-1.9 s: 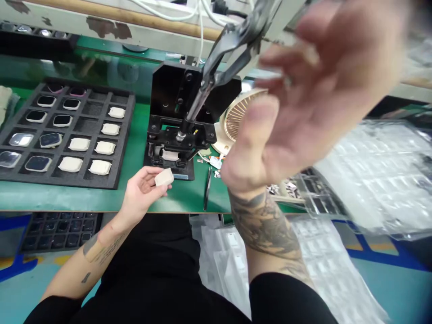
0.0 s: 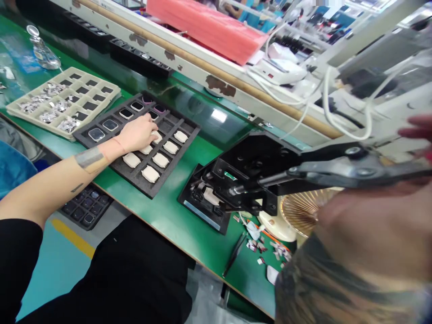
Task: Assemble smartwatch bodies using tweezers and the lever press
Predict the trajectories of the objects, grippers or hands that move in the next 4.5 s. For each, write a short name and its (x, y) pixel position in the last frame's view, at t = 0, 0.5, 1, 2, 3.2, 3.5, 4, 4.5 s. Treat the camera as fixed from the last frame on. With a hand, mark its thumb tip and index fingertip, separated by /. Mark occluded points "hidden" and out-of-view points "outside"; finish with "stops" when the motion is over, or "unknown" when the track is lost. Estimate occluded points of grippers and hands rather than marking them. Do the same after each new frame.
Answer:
dark metal tweezers: (234, 255) (234, 255) (247, 272) (252, 256) (237, 258) (238, 254) stops
cream smartwatch body: hidden hidden (204, 221) (221, 233) (218, 238) stops

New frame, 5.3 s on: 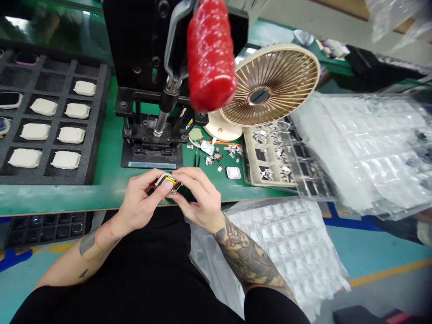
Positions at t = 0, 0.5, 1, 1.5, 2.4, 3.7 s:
cream smartwatch body: (169, 183) (162, 178) (157, 174) (152, 169) (152, 168) (141, 176)
cream watch back cover: hidden hidden (278, 240) (170, 183) (152, 166) (141, 175)
left hand: (173, 182)/(173, 188) (173, 184)/(166, 166) unknown
right hand: (169, 195)/(170, 174) (233, 227)/(234, 216) (280, 242)/(272, 232) (174, 188)/(173, 173) (156, 176)/(150, 165) unknown

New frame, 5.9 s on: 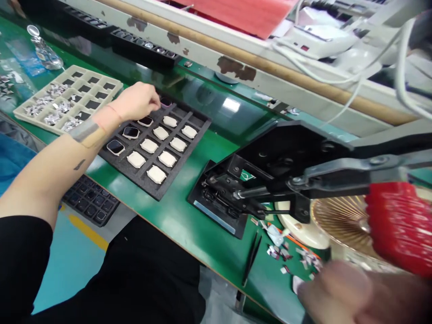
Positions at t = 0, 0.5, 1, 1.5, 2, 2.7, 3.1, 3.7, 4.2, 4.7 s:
dark metal tweezers: (252, 257) (252, 257) (269, 283) (308, 292) (278, 282) (282, 270) hidden (252, 254) stops
cream smartwatch body: (145, 121) (166, 146) (195, 183) (241, 240) (232, 239) (236, 237) (238, 243) (239, 253) (238, 256) (234, 255)
left hand: (157, 109)/(159, 110) (170, 123)/(176, 119) unknown

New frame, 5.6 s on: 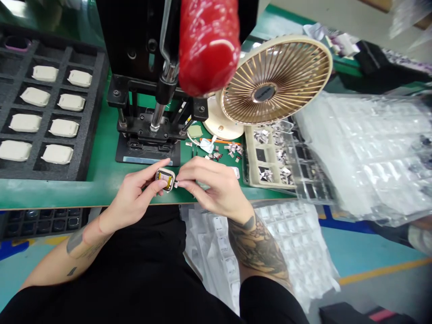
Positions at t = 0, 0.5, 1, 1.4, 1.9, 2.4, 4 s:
cream smartwatch body: (165, 179) (160, 179) (156, 187) (162, 179) (158, 171) (141, 160) (134, 167)
cream watch back cover: hidden hidden hidden (218, 220) (239, 183) (142, 172) (134, 166)
left hand: (165, 181)/(170, 159) (170, 186)/(166, 176) (164, 189)/(158, 174) (168, 181)/(167, 170) (160, 172)/(157, 164) (142, 162)/(143, 148) (142, 179)/(130, 166)
right hand: (179, 182)/(176, 181) (213, 202)/(214, 192) (219, 226)/(219, 221) (220, 224)/(221, 219) (234, 194)/(244, 182) (151, 180)/(138, 166) (193, 88)/(169, 62)

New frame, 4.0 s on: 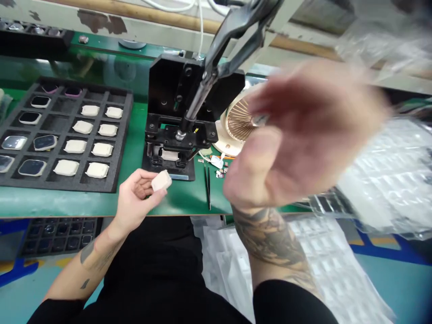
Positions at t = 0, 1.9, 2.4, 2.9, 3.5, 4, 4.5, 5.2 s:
press lever with red grip: (260, 9) hidden (205, 94) stops
dark metal tweezers: (208, 186) (208, 186) (208, 186) (231, 195) (221, 188) (210, 193) (300, 209) (217, 186)
cream smartwatch body: (170, 156) (96, 96) stops
cream smartwatch body: (45, 142) hidden (40, 143) (109, 156) (182, 180) (181, 180) (186, 177) (201, 193)
cream watch back cover: (170, 155) (96, 96) stops
left hand: (168, 191)/(156, 180) (97, 95)/(94, 91) (52, 145)/(60, 142) (104, 163)/(106, 154) (188, 187)/(183, 170) (187, 186)/(181, 169) (181, 181)/(177, 169) (189, 195)/(183, 186)

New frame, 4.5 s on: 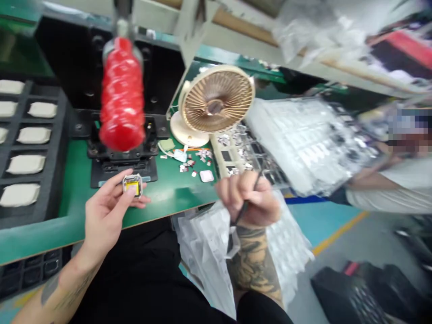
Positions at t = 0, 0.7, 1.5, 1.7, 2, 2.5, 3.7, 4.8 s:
dark metal tweezers: (247, 200) (175, 184) (175, 184) (175, 184) (175, 184) (175, 184) (175, 184) hidden
cream smartwatch body: (132, 185) (145, 196) (142, 195) (150, 197) (148, 196) (143, 198) (137, 192) (134, 186)
cream watch back cover: hidden hidden hidden hidden hidden hidden (232, 240) (146, 178)
tiny watch component: hidden hidden (236, 136) (215, 160) (154, 194) hidden hidden hidden
left hand: (136, 186)/(134, 170) (149, 198)/(144, 188) (148, 198)/(147, 193) (152, 199)/(158, 196) (153, 199)/(155, 198) (150, 197)/(145, 207) (148, 194)/(135, 176) (141, 194)/(136, 173)
right hand: (245, 184)/(239, 190) (214, 163)/(205, 157) (243, 136)/(237, 134) (216, 159)/(218, 153) (159, 194)/(151, 193) (147, 207)/(138, 190) (230, 244)/(229, 226) (143, 192)/(135, 185)

